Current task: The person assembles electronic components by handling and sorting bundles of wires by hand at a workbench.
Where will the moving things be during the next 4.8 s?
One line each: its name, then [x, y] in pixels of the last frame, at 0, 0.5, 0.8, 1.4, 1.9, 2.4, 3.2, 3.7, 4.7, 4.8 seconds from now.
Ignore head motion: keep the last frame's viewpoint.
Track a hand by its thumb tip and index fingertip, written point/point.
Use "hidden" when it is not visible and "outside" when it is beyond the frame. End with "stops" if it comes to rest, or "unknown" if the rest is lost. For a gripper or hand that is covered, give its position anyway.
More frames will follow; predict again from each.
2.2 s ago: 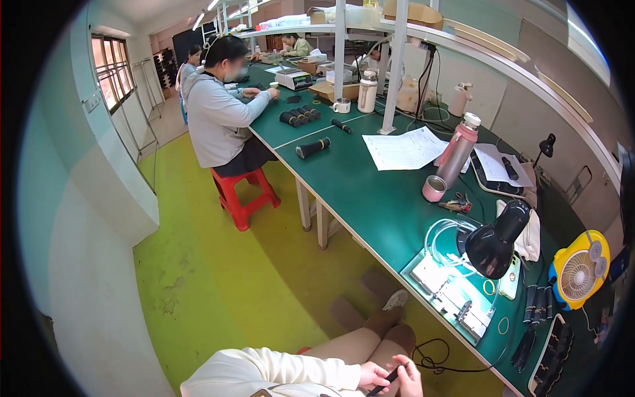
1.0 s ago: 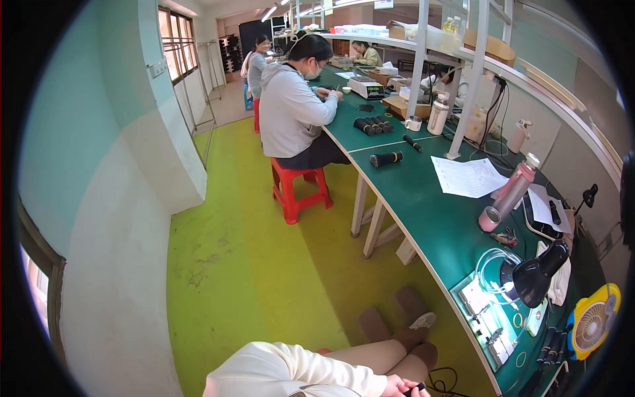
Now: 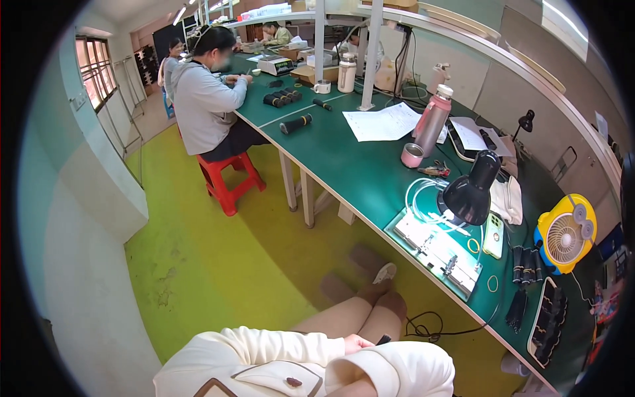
bundle of thin black wires: [383, 341] [375, 364] [386, 342] [411, 303] [416, 290] [414, 293] [415, 295] [415, 299] [416, 287] [415, 288]
left hand: [375, 353]/[381, 349] [382, 364]/[386, 361] [386, 348]/[391, 349] [413, 306]/[417, 303] [416, 294]/[422, 290] [416, 294]/[420, 292] unknown

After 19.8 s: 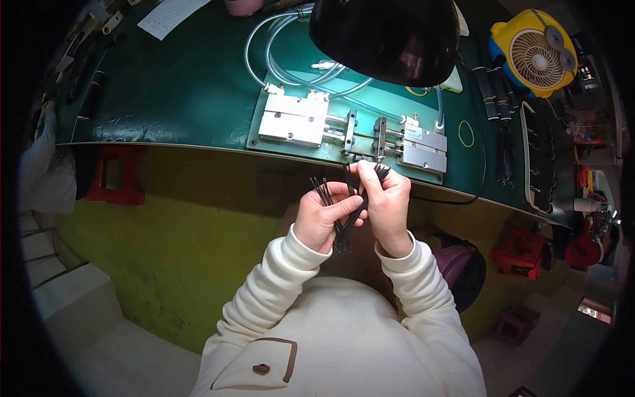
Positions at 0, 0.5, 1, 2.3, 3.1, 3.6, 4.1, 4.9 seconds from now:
bundle of thin black wires: [350, 209] [351, 208] [349, 210] [352, 209] [353, 210] [352, 209] [353, 207] [323, 283]
left hand: [355, 200]/[355, 192] [357, 197]/[356, 189] [352, 200]/[350, 193] [353, 199]/[350, 192] [357, 199]/[354, 195] [357, 197]/[353, 193] [358, 196]/[354, 191] [321, 240]/[331, 251]
right hand: [366, 164]/[353, 170] [365, 162]/[353, 174] [364, 164]/[352, 173] [362, 164]/[350, 172] [362, 165]/[351, 180] [365, 163]/[352, 173] [362, 160]/[352, 172] [445, 217]/[428, 225]

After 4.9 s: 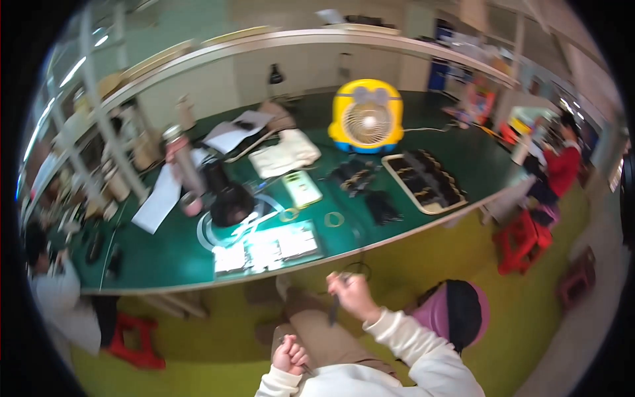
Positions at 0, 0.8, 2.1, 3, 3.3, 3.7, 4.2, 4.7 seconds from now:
bundle of thin black wires: [301, 365] [300, 355] [299, 319] [277, 296] stops
bunch of black wires: [337, 299] hidden [372, 209] stops
left hand: [284, 337]/[292, 340] [317, 353]/[319, 350] [300, 315]/[300, 308] [276, 295]/[275, 290] [274, 294]/[273, 289] [274, 293]/[275, 288] [273, 297]/[272, 293] [274, 297]/[273, 293]
right hand: [333, 275]/[331, 288] [328, 258]/[328, 255] [286, 296]/[285, 291] [269, 275]/[268, 281] stops

